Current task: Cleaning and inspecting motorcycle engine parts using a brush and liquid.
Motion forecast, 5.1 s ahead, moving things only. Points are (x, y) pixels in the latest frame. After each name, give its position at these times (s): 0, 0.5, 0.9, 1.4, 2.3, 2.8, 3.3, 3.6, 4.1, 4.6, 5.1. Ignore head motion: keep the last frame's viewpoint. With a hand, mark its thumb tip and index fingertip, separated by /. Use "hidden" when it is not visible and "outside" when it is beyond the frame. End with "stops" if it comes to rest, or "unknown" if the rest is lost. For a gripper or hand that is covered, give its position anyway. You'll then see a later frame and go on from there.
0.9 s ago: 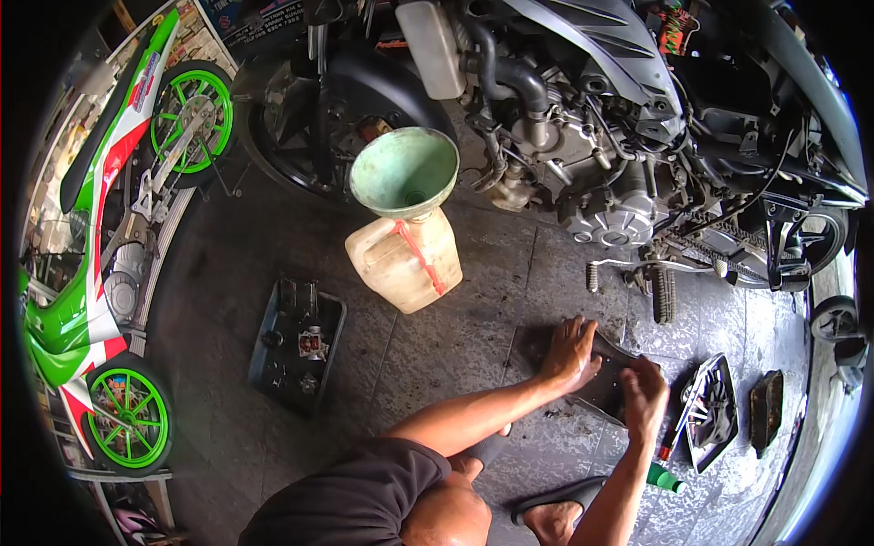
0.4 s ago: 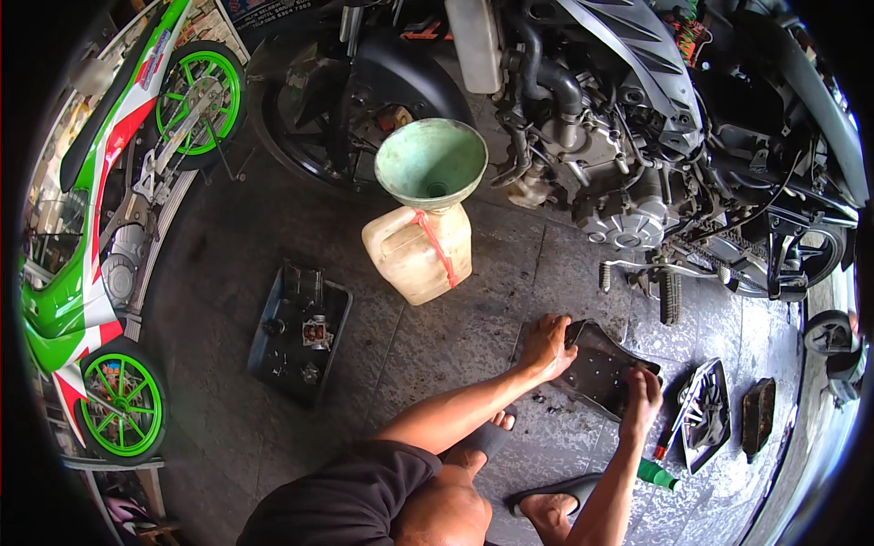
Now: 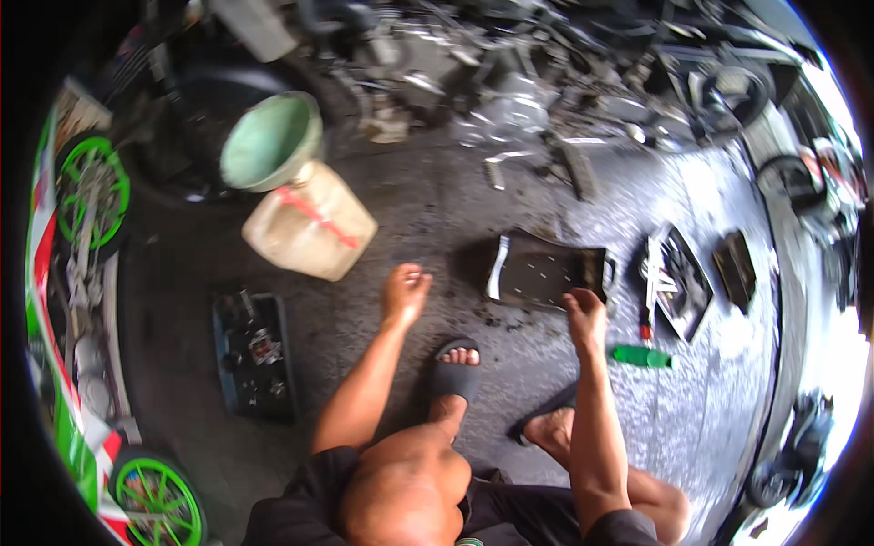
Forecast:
left hand: (430, 277)/(418, 269) (417, 280)/(409, 273) (422, 279)/(413, 272) (421, 281)/(411, 273) (418, 280)/(407, 273) (436, 282)/(423, 271) (485, 284)/(491, 260) (462, 279)/(455, 258) (482, 281)/(473, 257) (482, 278)/(473, 255) (488, 282)/(481, 265)
right hand: (567, 296)/(572, 293) (558, 304)/(561, 300) (597, 298)/(595, 297) (592, 284)/(580, 281) (571, 302)/(562, 303) (588, 253)/(592, 257) (606, 179)/(601, 176) (616, 193)/(610, 174) (642, 190)/(636, 182) (653, 200)/(643, 186) (629, 184)/(634, 193)

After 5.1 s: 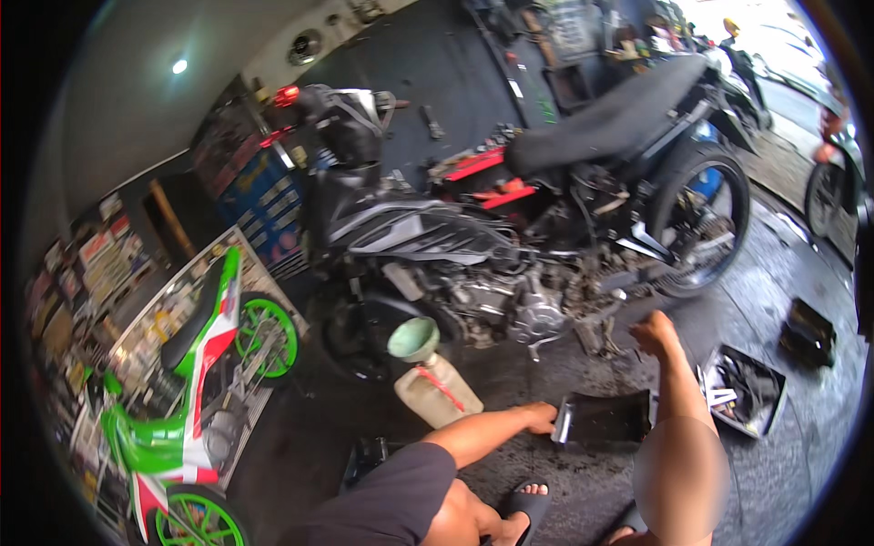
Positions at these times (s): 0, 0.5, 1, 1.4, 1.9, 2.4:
left hand: (553, 432)/(550, 423) (552, 434)/(547, 426) (549, 433)/(545, 425) (548, 436)/(544, 427) (528, 433)/(525, 423) (520, 418)/(511, 427)
right hand: (631, 330)/(640, 335) (636, 333)/(640, 345) (637, 337)/(641, 351) (637, 341)/(642, 348) (698, 275)/(694, 282) (733, 382)/(741, 379)

